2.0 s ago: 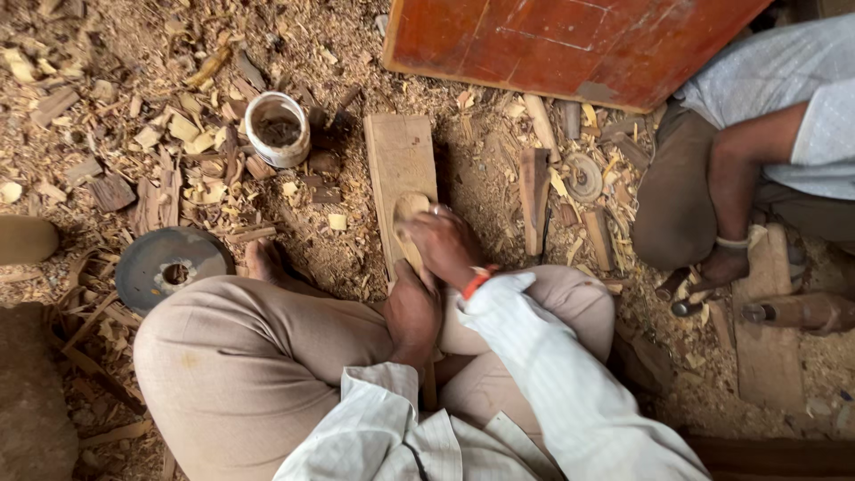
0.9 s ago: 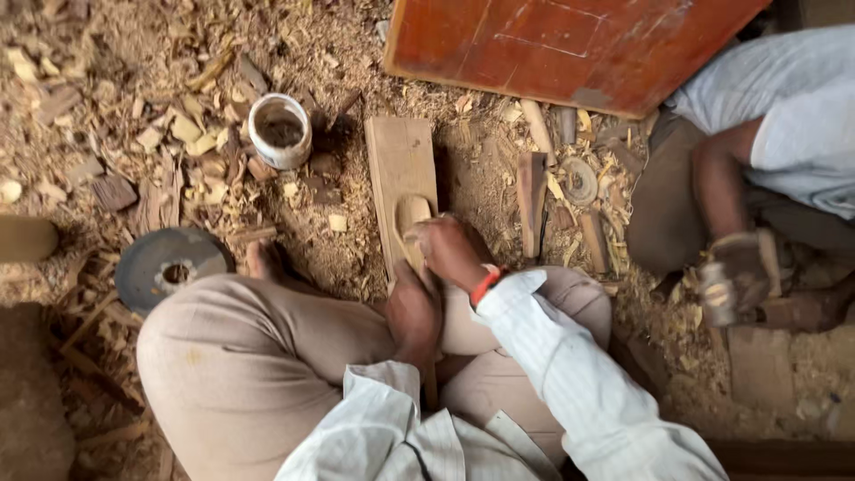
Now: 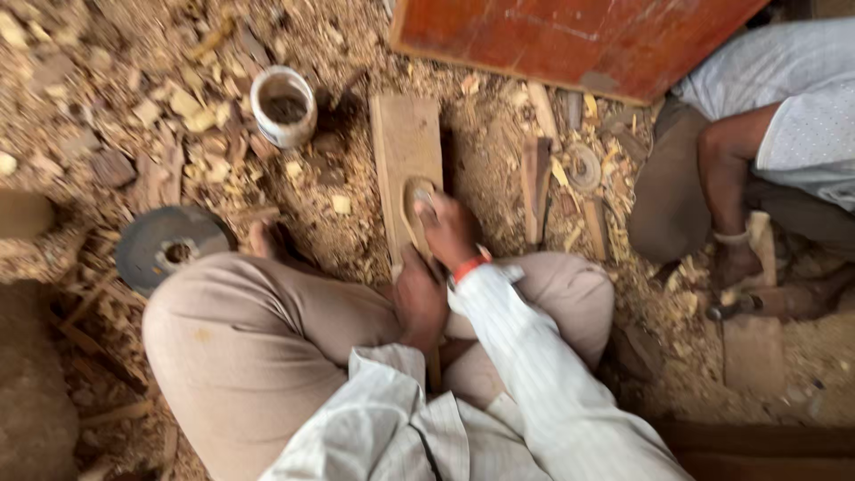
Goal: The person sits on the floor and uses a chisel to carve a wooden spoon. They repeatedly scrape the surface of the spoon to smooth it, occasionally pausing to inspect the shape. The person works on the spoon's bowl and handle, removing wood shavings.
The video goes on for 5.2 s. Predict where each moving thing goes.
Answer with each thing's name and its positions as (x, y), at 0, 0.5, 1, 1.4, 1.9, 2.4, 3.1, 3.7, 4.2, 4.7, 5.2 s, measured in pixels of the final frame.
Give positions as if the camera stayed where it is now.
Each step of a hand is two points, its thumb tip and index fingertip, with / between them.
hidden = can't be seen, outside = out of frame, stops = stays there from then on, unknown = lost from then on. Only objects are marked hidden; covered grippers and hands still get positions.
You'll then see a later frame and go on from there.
wooden spoon: (421, 240) (423, 244) (415, 237) (410, 235) (413, 234) (421, 238) (410, 228) (409, 227) (408, 229) (415, 233) (414, 251)
small piece of sandpaper: (422, 199) (427, 231) (411, 215) (410, 211) (409, 199) (478, 189) (417, 199) (412, 215) (410, 206) (454, 184) (432, 222)
left hand: (436, 260)/(420, 257) (438, 262)/(422, 256) (442, 264)/(418, 255) (439, 261)/(417, 254) (433, 254)/(414, 250) (443, 261)/(415, 242) (436, 266)/(421, 270) (443, 264)/(420, 262) (436, 258)/(421, 263) (430, 257)/(422, 261) (412, 270)/(426, 272)
right hand: (424, 212)/(437, 218) (417, 221)/(417, 213) (415, 225)/(413, 221) (413, 221)/(417, 219) (419, 214)/(415, 206) (492, 190)/(482, 179) (418, 223)/(414, 218) (413, 229)/(410, 224) (414, 216)/(408, 209) (463, 186)/(455, 188) (436, 236)/(428, 221)

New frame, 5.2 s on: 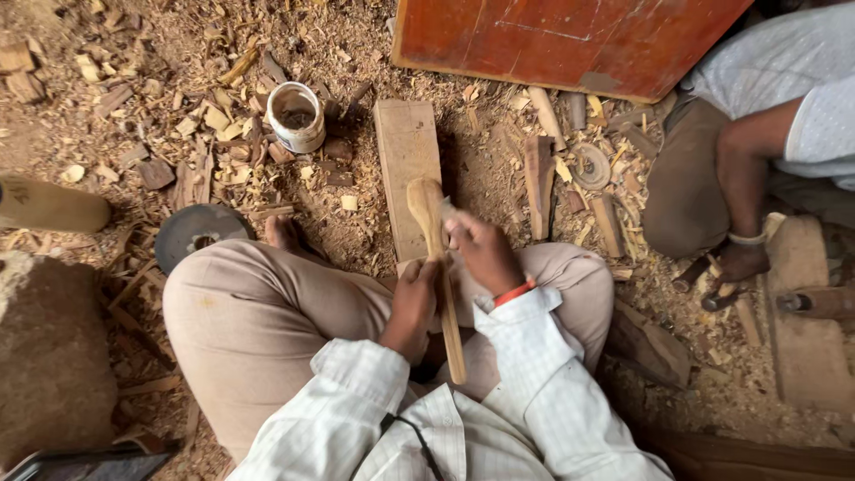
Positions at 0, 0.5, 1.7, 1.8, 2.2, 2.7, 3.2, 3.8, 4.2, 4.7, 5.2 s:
wooden spoon: (434, 243) (427, 252) (435, 259) (431, 254) (427, 263) (428, 268) (427, 254) (418, 259) (417, 245) (426, 244) (422, 259)
small piece of sandpaper: (449, 214) (432, 201) (424, 223) (419, 193) (408, 206) (424, 203) (439, 203) (423, 234) (423, 222) (433, 201) (441, 198)
left hand: (432, 260)/(446, 263) (435, 280)/(445, 269) (446, 284)/(446, 278) (443, 287)/(441, 273) (436, 288)/(440, 277) (435, 285)/(440, 286) (418, 273)/(440, 277) (408, 267)/(421, 282) (409, 260)/(422, 269) (415, 257)/(427, 269) (414, 269)/(428, 279)
right hand: (453, 226)/(447, 214) (437, 224)/(440, 229) (432, 233)/(422, 225) (433, 214)/(424, 207) (422, 221)/(413, 213) (428, 222)/(421, 218) (442, 230)/(444, 236) (432, 246)/(422, 229) (432, 239)/(429, 230) (435, 231)/(436, 230) (440, 218)/(438, 219)

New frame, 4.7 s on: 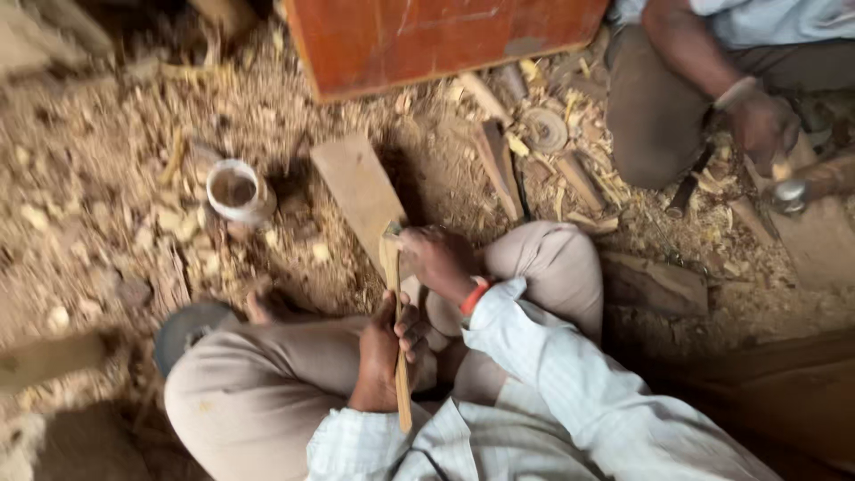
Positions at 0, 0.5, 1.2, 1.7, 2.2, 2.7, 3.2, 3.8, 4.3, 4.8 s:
wooden spoon: (394, 279) (396, 294) (404, 291) (394, 271) (390, 269) (391, 263) (384, 248) (386, 262) stops
small piece of sandpaper: (394, 230) (402, 224) (405, 243) (430, 214) (386, 257) (385, 265) (390, 263) (359, 216) (379, 252) (380, 256)
left hand: (389, 295)/(402, 303) (392, 306)/(407, 312) (401, 309)/(418, 318) (403, 286)/(416, 288) (407, 288)/(414, 292) (407, 287)/(405, 289) (411, 291)/(402, 289) (409, 288)/(406, 296) (405, 291)/(390, 270) (421, 286)/(390, 270)
right hand: (407, 258)/(407, 256) (407, 244)/(406, 244) (419, 271)/(404, 261) (439, 220)/(428, 213) (397, 271)/(388, 264) (388, 261)/(374, 257) (390, 264)/(375, 263) (379, 237)/(369, 233) (397, 259)/(385, 254) (389, 256)/(367, 247)

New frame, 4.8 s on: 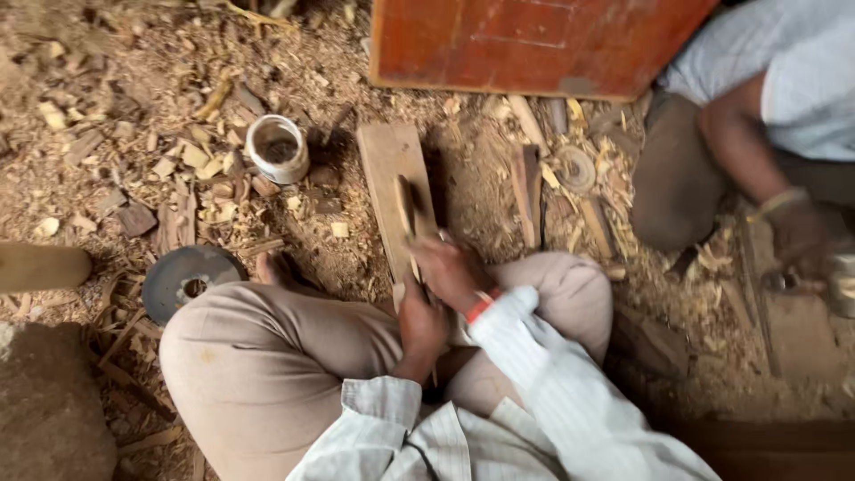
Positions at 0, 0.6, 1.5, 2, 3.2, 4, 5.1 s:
wooden spoon: (412, 247) (414, 255) (414, 266) (407, 267) (409, 263) stops
small piece of sandpaper: (412, 243) (411, 225) (405, 199) (402, 221) (403, 259) (409, 200) (415, 236)
left hand: (441, 283)/(412, 260) (430, 284)/(418, 268) (434, 285)/(413, 266) (430, 282)/(425, 283) (425, 285)/(434, 290) (433, 286)/(436, 291) (405, 276)/(426, 287)
right hand: (421, 245)/(402, 231) (418, 247)/(403, 235) (409, 211)/(404, 203) (411, 247)/(398, 239) (417, 272)/(398, 264) (418, 219)/(409, 218) (423, 253)/(412, 245)

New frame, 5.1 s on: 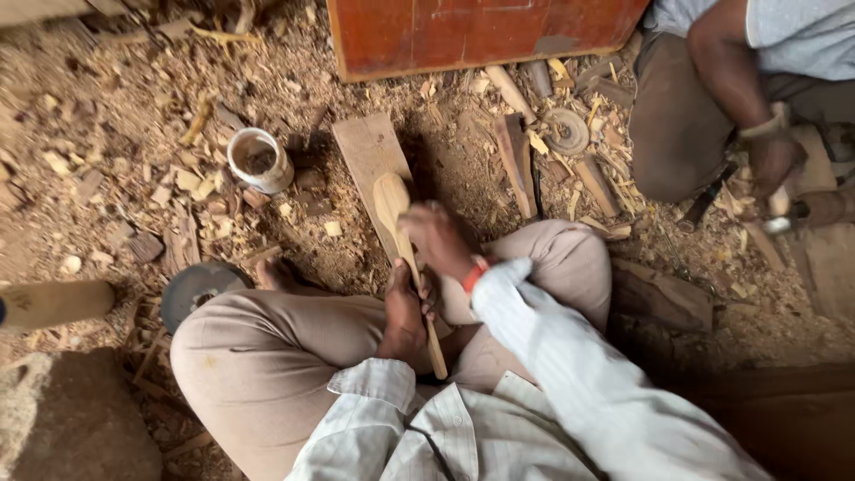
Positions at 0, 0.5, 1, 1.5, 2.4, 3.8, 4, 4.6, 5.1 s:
wooden spoon: (403, 242) (405, 242) (408, 242) (404, 249) (401, 239) (407, 236) (410, 238) (409, 238) (395, 189)
small piece of sandpaper: (403, 220) (403, 194) (409, 185) (411, 176) (389, 183) (401, 232) (384, 182) (387, 179) (391, 177)
left hand: (399, 262)/(421, 270) (403, 261)/(424, 268) (405, 265)/(430, 258) (401, 263)/(429, 269) (405, 264)/(430, 272) (409, 254)/(428, 254) (411, 254)/(428, 261) (412, 254)/(432, 266) (398, 209)/(416, 216)
right hand: (414, 237)/(402, 231) (423, 222)/(413, 214) (420, 220)/(410, 216) (415, 190)/(411, 183) (405, 204)/(394, 198) (413, 241)/(404, 232) (399, 204)/(385, 197) (406, 189)/(378, 181) (403, 187)/(390, 179)

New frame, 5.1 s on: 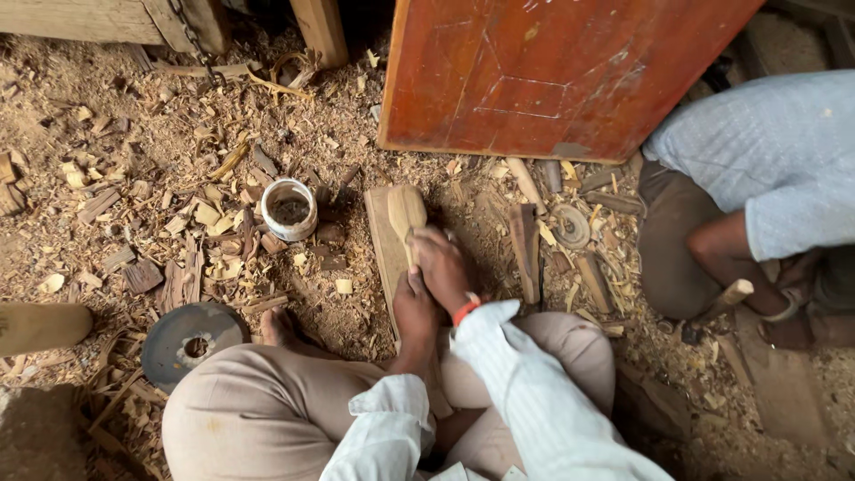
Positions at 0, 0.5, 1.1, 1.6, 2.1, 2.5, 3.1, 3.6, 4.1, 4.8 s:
wooden spoon: (412, 247) (406, 209) (411, 237) (413, 260) (417, 258) (407, 255) (408, 248) (405, 236) (402, 241) (412, 245)
small piece of sandpaper: (410, 235) (402, 194) (556, 349) (681, 425) (581, 355) (423, 232) (415, 223) (407, 219) (401, 198) (415, 212)
left hand: (413, 267)/(428, 276) (434, 269)/(407, 275) (439, 285)/(399, 244) (420, 282)/(415, 279) (438, 285)/(402, 268) (433, 273)/(380, 247) (430, 267)/(389, 239) stops
right hand: (421, 246)/(409, 237) (411, 210)/(401, 200) (575, 365)/(555, 342) (697, 442)/(680, 428) (594, 368)/(580, 360) (434, 254)/(417, 242) (412, 221)/(404, 211) (411, 234)/(407, 219) (416, 225)/(406, 209) (420, 222)/(406, 208)

